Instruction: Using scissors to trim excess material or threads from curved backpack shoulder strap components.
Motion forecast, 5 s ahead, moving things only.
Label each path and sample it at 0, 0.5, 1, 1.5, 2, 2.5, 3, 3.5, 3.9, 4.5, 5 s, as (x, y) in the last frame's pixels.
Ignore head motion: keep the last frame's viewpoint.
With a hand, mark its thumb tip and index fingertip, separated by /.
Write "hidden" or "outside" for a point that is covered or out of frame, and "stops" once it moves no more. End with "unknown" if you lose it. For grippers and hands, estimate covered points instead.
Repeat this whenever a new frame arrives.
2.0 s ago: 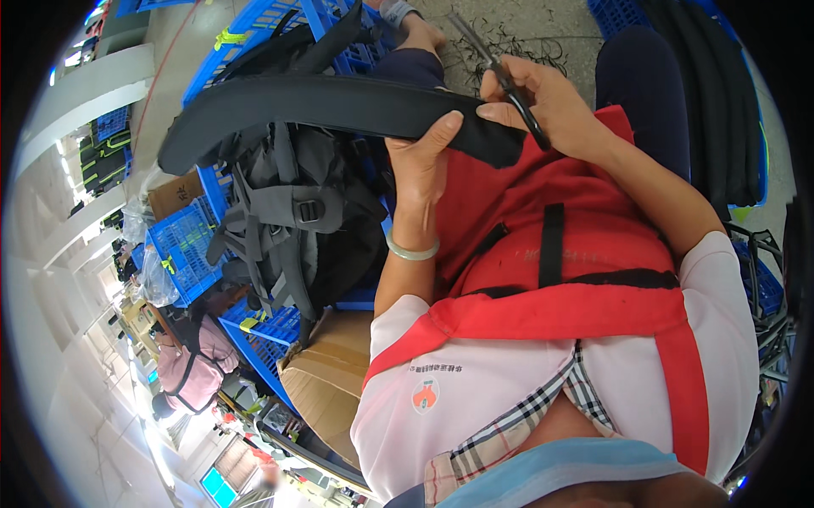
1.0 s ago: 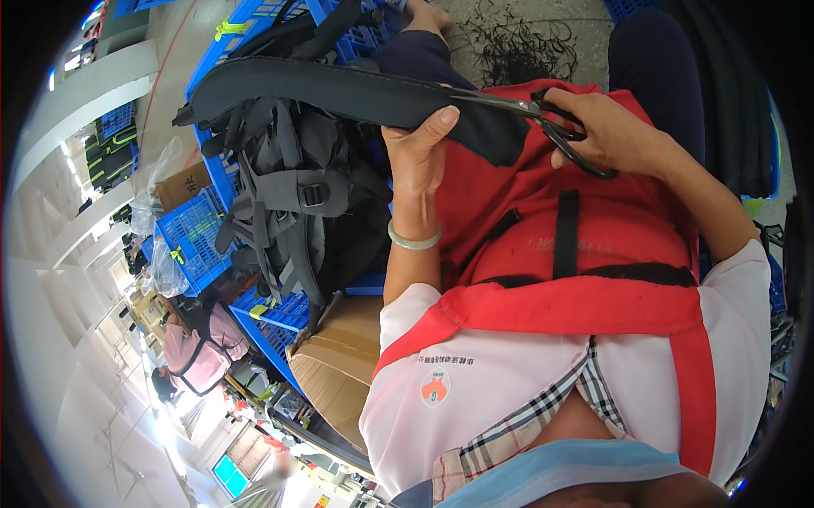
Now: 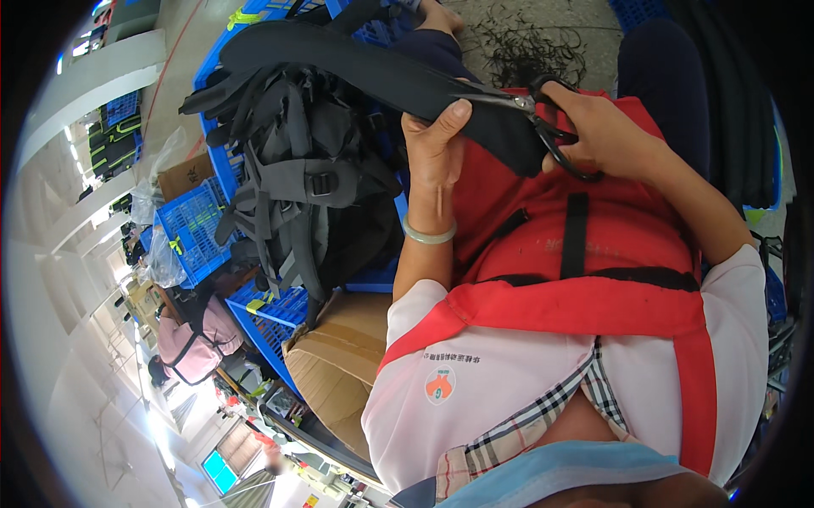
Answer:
black curved padded shoulder strap: (388, 76) (392, 76) (389, 78) (378, 89) (390, 83) (400, 85) (404, 89) (412, 87) (415, 88) (405, 92) (400, 96)
left hand: (469, 107)/(454, 83) (474, 108)/(461, 86) (462, 108)/(447, 82) (442, 111)/(427, 88) (466, 121)/(448, 92) (451, 112)/(442, 89) (450, 118)/(440, 90) (473, 119)/(460, 88) (468, 112)/(453, 87) (467, 114)/(451, 87) (465, 120)/(446, 91)
right hand: (549, 165)/(546, 100) (539, 167)/(543, 106) (533, 159)/(540, 105) (552, 178)/(551, 110) (538, 181)/(535, 102) (536, 160)/(544, 118) (553, 161)/(538, 104) (559, 146)/(541, 88) (555, 147)/(539, 94) (561, 144)/(543, 89) (556, 150)/(538, 95)

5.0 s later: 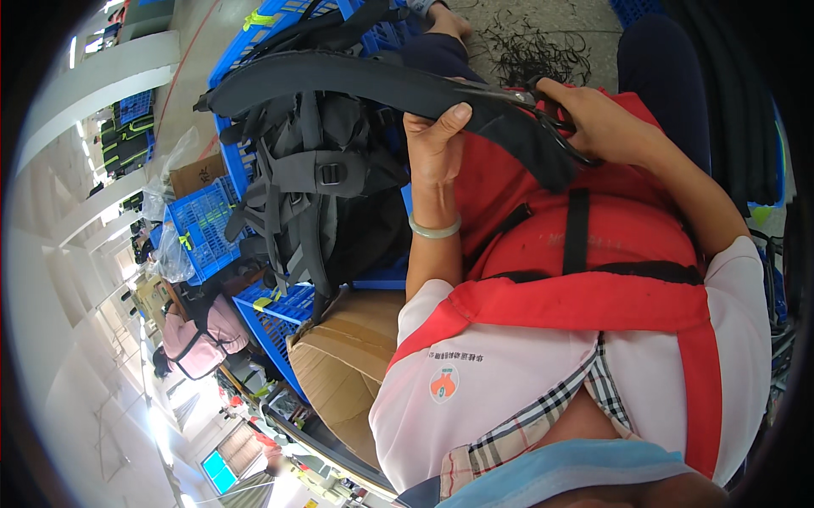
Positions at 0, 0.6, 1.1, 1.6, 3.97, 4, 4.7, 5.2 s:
black curved padded shoulder strap: (407, 89) (410, 89) (415, 85) (414, 86) (418, 84) stops
left hand: (468, 111)/(451, 85) (468, 113)/(452, 86) (486, 114)/(468, 93) (449, 98)/(443, 76) (473, 105)/(459, 87) (473, 104)/(459, 86) (463, 105)/(454, 85) (458, 99)/(449, 82)
right hand: (559, 143)/(540, 91) (566, 143)/(545, 89) (555, 128)/(537, 85) (545, 123)/(544, 97) (554, 137)/(532, 92) (555, 139)/(533, 95) (548, 129)/(540, 99) (546, 127)/(534, 96)

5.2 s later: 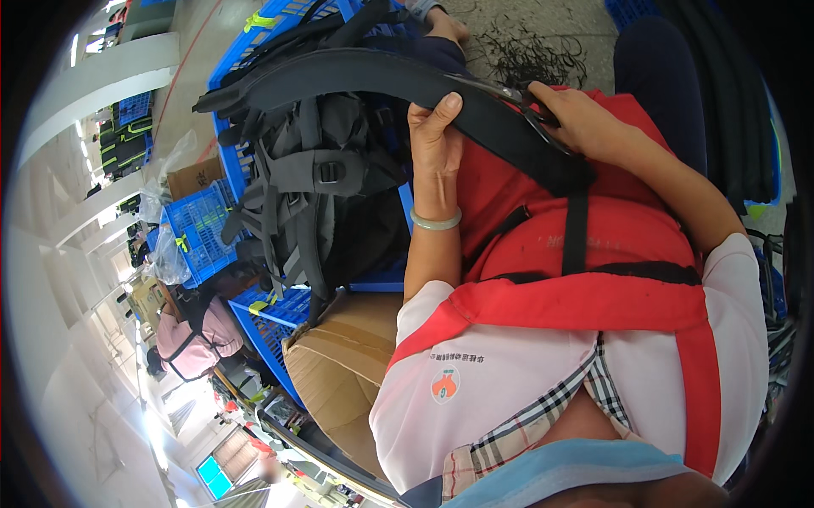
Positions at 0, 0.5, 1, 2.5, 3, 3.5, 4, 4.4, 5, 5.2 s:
black curved padded shoulder strap: (422, 83) (427, 78) (419, 78) (423, 85) (422, 75) (404, 32) (415, 7) (415, 2) outside (394, 3)
black-handled scissors: (516, 98) (521, 87) (525, 74) (518, 95) (517, 83) (516, 43) (530, 26) (535, 25) (520, 9) (505, 12)
left hand: (456, 99)/(447, 82) (449, 86)/(438, 73) (435, 84)/(420, 68) (447, 92)/(433, 76) (456, 83)/(440, 66) (440, 37)/(412, 21) (460, 14)/outside (459, 10)/outside outside (441, 10)/outside
right hand: (542, 127)/(531, 97) (544, 113)/(537, 85) (551, 98)/(551, 77) (521, 139)/(543, 108) (524, 128)/(542, 101) (518, 93)/(539, 57) (535, 91)/(546, 38) (538, 78)/(545, 47) (525, 58)/(538, 22) (524, 77)/(530, 24)

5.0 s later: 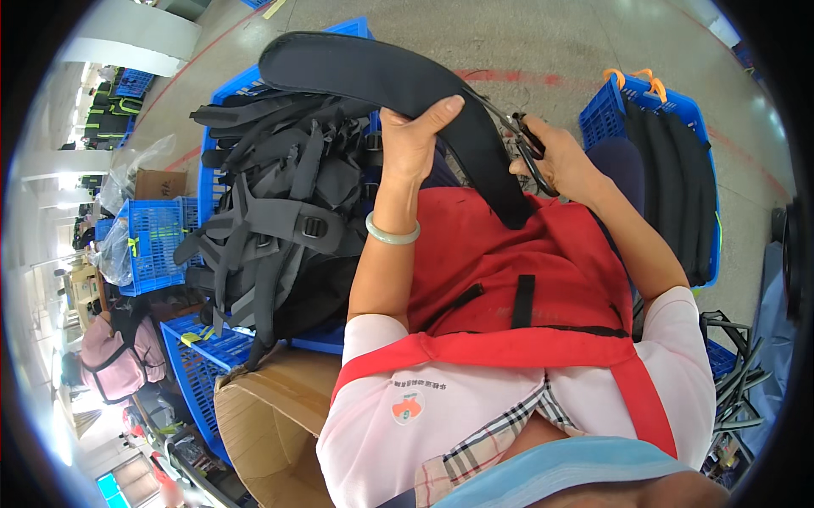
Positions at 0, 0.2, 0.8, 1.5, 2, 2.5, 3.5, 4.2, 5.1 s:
black curved padded shoulder strap: (426, 86) (425, 98) (427, 108) (425, 118) (427, 122) (433, 129) (435, 130) (461, 126) (530, 144)
black-handled scissors: (514, 126) (502, 127) (504, 141) (501, 140) (500, 149) (504, 154) (503, 159) (512, 135) (562, 74)
left hand: (456, 101)/(446, 88) (458, 116)/(450, 101) (459, 125)/(450, 108) (456, 132)/(439, 115) (449, 135)/(443, 116) (454, 137)/(442, 120) (451, 141)/(447, 125) (490, 143)/(481, 126) (530, 118)/(525, 92)
right hand: (506, 168)/(524, 138) (501, 184)/(518, 140) (503, 195)/(518, 159) (508, 193)/(525, 156) (499, 199)/(516, 163) (507, 204)/(516, 160) (503, 205)/(516, 173) (507, 176)/(521, 149) (554, 114)/(561, 105)

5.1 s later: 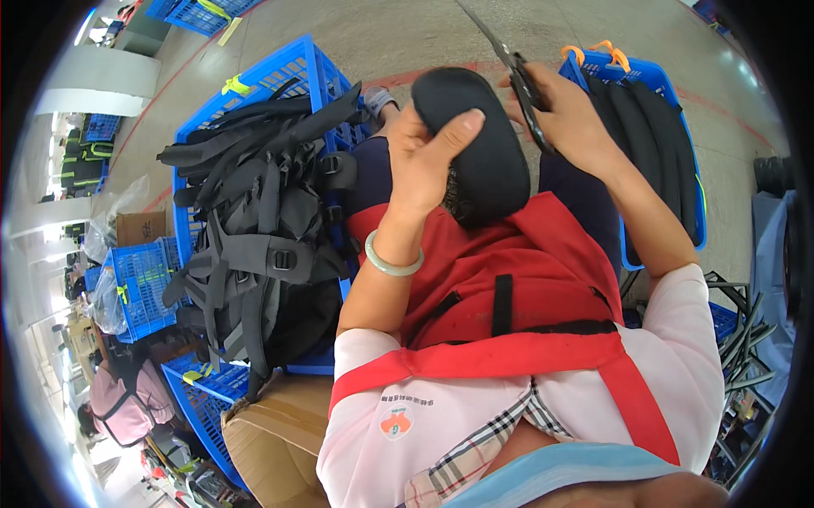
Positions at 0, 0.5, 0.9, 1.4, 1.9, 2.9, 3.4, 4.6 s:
black curved padded shoulder strap: (483, 146) (479, 156) (482, 166) (480, 172) (479, 182) (455, 179) (440, 175) (443, 170)
black-handled scissors: (511, 63) (525, 104) (533, 117) (529, 120) (537, 122) (495, 170) (481, 160) (488, 169)
left hand: (480, 119)/(471, 91) (467, 119)/(461, 90) (467, 120)/(468, 108) (466, 123)/(467, 115) (470, 139)/(471, 124) (418, 139)/(421, 122) (432, 157)/(422, 140) (411, 142)/(403, 126)
right hand: (507, 109)/(515, 96) (534, 159)/(547, 100) (539, 160)/(554, 118) (536, 168)/(552, 117) (544, 166)/(569, 131) (491, 232)/(507, 176) (479, 208)/(495, 183) (483, 213)/(502, 180)

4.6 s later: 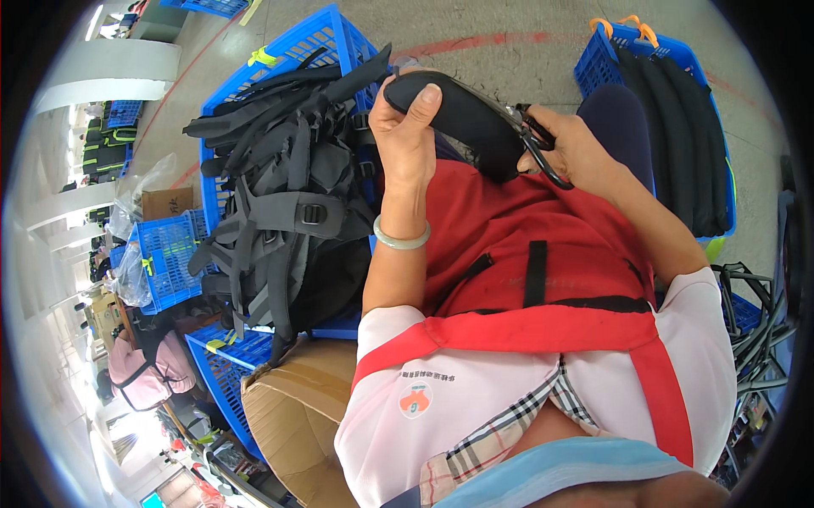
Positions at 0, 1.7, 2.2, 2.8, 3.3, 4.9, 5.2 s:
black curved padded shoulder strap: (473, 119) (493, 136) (498, 139) (523, 148) (531, 153) (579, 102) (522, 87)
black-handled scissors: (519, 124) (531, 124) (543, 117) (573, 118) (586, 126) (665, 61) (659, 94)
left hand: (440, 92)/(432, 77) (469, 91)/(465, 85) (485, 100)/(478, 90) (533, 117)/(526, 117) (543, 126)/(537, 124) (500, 103)/(473, 79) (467, 80)/(461, 63)
right hand: (514, 167)/(533, 137) (527, 169)/(544, 134) (543, 164)/(562, 137) (582, 169)/(599, 137) (592, 176)/(614, 147) (621, 78)/(629, 68) (614, 103)/(618, 100)

